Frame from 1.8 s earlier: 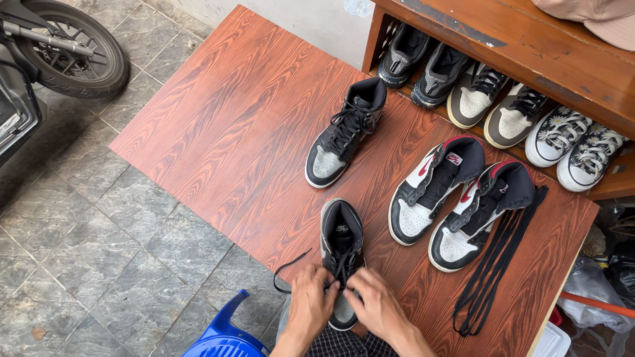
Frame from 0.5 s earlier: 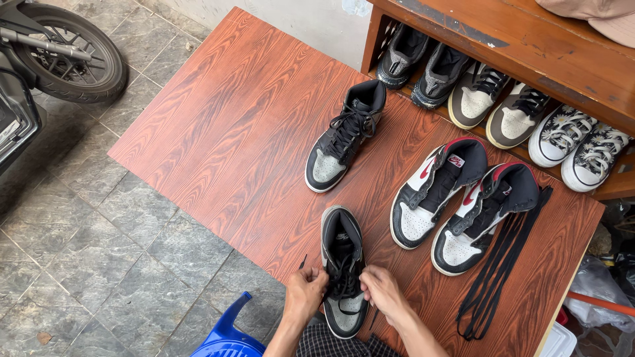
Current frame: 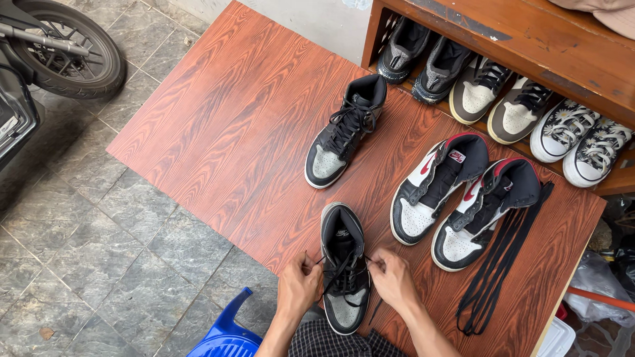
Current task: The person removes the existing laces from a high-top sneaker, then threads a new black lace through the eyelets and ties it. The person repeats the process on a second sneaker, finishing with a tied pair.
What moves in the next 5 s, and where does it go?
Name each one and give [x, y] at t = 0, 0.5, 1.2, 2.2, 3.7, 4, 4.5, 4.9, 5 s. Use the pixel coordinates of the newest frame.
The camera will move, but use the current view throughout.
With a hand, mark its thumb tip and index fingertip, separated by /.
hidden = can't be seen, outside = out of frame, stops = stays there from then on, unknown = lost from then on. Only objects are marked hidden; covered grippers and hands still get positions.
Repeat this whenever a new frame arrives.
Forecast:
left hand: [317, 269]/[313, 274] [321, 262]/[315, 262] [319, 260]/[311, 252] [281, 282]/[273, 275] [336, 291]/[328, 291] [335, 295]/[331, 296] [330, 268]/[327, 268] [328, 270]/[326, 275] [327, 274]/[325, 277]
right hand: [372, 264]/[371, 267] [365, 258]/[367, 258] [364, 255]/[368, 253] [385, 275]/[385, 277] [356, 290]/[361, 288] [364, 310]/[361, 307] [354, 264]/[356, 264] [357, 264]/[358, 268] [359, 268]/[361, 273]

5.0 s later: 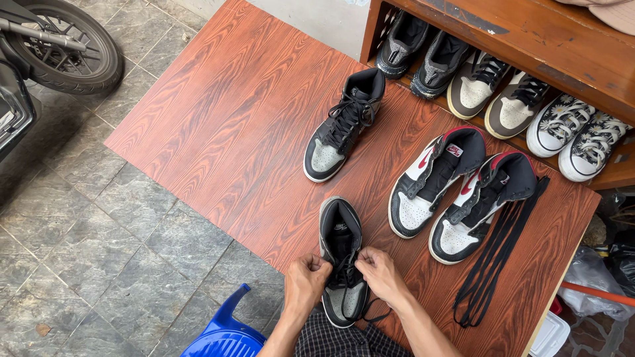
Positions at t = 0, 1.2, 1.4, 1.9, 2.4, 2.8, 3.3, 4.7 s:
left hand: [325, 266]/[323, 269] [320, 271]/[315, 274] [317, 285]/[312, 288] [314, 274]/[307, 279] [324, 268]/[316, 264] [291, 290]/[284, 292] [319, 270]/[314, 267] [314, 285]/[305, 273]
right hand: [357, 261]/[358, 266] [365, 267]/[368, 272] [367, 280]/[369, 283] [370, 267]/[373, 273] [358, 262]/[361, 256] [391, 290]/[395, 291] [364, 262]/[367, 264] [368, 277]/[371, 263]

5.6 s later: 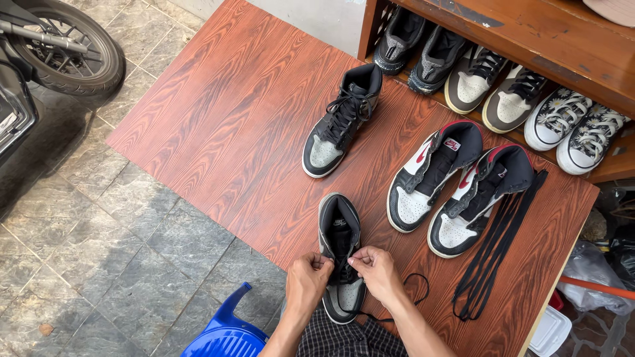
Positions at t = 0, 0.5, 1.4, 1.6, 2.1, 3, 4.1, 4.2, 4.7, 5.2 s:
left hand: [329, 262]/[325, 264] [326, 267]/[325, 272] [325, 276]/[321, 280] [329, 268]/[322, 267] [326, 282]/[316, 281] [322, 275]/[312, 267] [298, 283]/[294, 283] [292, 287]/[288, 289] [319, 275]/[314, 275] [308, 281]/[298, 267]
right hand: [350, 260]/[352, 261] [348, 261]/[352, 265] [350, 275]/[354, 281] [353, 265]/[357, 268] [356, 294]/[362, 301] [357, 267]/[364, 263] [386, 284]/[389, 290] [386, 287]/[388, 289] [365, 269]/[368, 269] [376, 274]/[381, 258]

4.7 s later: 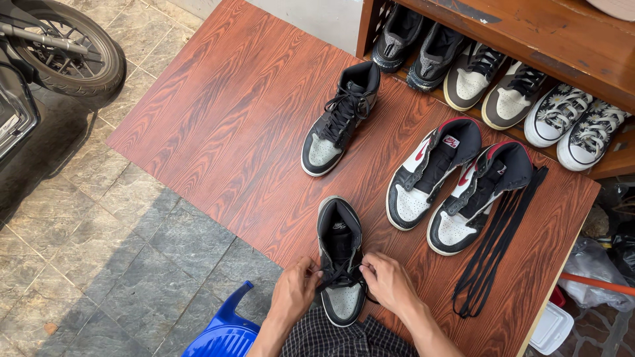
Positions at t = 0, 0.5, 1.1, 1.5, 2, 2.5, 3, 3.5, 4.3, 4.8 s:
black shoelace: [341, 276] [342, 274] [342, 272] [344, 276] [342, 276] [344, 279] [350, 285] [349, 284] [346, 281] [345, 280]
left hand: [319, 274]/[313, 275] [308, 281]/[297, 267] [281, 285]/[272, 288] [329, 274]/[322, 267] [283, 286]/[274, 284] [339, 294]/[330, 290] [332, 274]/[325, 273] [339, 267]/[327, 275] [328, 270]/[323, 272] [327, 275]/[323, 281]
right hand: [364, 268]/[368, 269] [376, 273]/[381, 257] [406, 278]/[409, 276] [358, 267]/[362, 263] [397, 288]/[407, 298] [355, 285]/[361, 278] [358, 271]/[360, 269] [354, 264]/[356, 270] [351, 272]/[356, 274] [358, 275]/[363, 280]

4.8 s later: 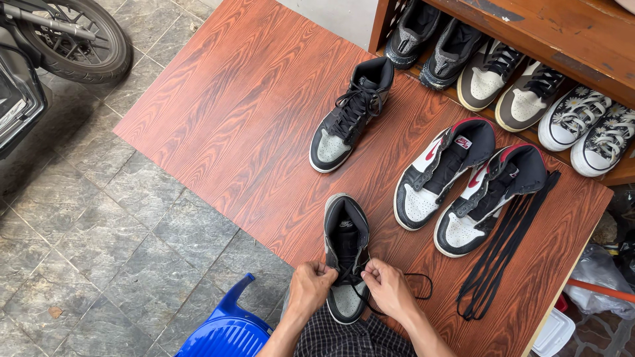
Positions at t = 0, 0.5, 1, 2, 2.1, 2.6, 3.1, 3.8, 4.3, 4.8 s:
black and grey high-top sneaker: [346, 258] [344, 259] [345, 256] [352, 235] stops
black shoelace: [349, 278] [348, 278] [348, 277] [354, 252] stops
left hand: [332, 272]/[327, 278] [332, 272]/[324, 276] [324, 283]/[322, 288] [314, 248]/[312, 249] [314, 260]/[315, 261] [322, 244]/[317, 242] [322, 250]/[313, 235] [267, 254]/[259, 248] [315, 244]/[311, 236] [277, 253]/[263, 239]
right hand: [363, 273]/[368, 279] [360, 271]/[365, 269] [375, 284]/[380, 287] [388, 247]/[386, 249] [393, 258]/[393, 259] [381, 247]/[382, 249] [380, 250]/[387, 238] [414, 263]/[419, 257] [381, 246]/[383, 254] [411, 262]/[420, 250]

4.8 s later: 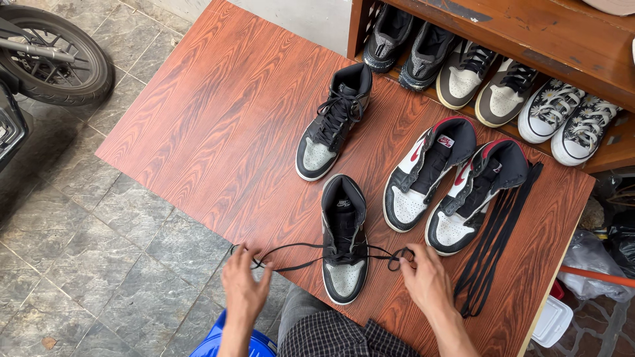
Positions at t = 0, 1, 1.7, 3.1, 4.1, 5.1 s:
left hand: [270, 263]/[255, 250] [335, 271]/[328, 267] [332, 254]/[329, 257] [332, 252]/[328, 253] [328, 254]/[321, 254] [325, 258]/[319, 247]
right hand: [405, 262]/[413, 250] [355, 276]/[358, 273] [352, 251]/[353, 253] [353, 252]/[358, 256] [362, 251]/[365, 254] [363, 253]/[366, 245]

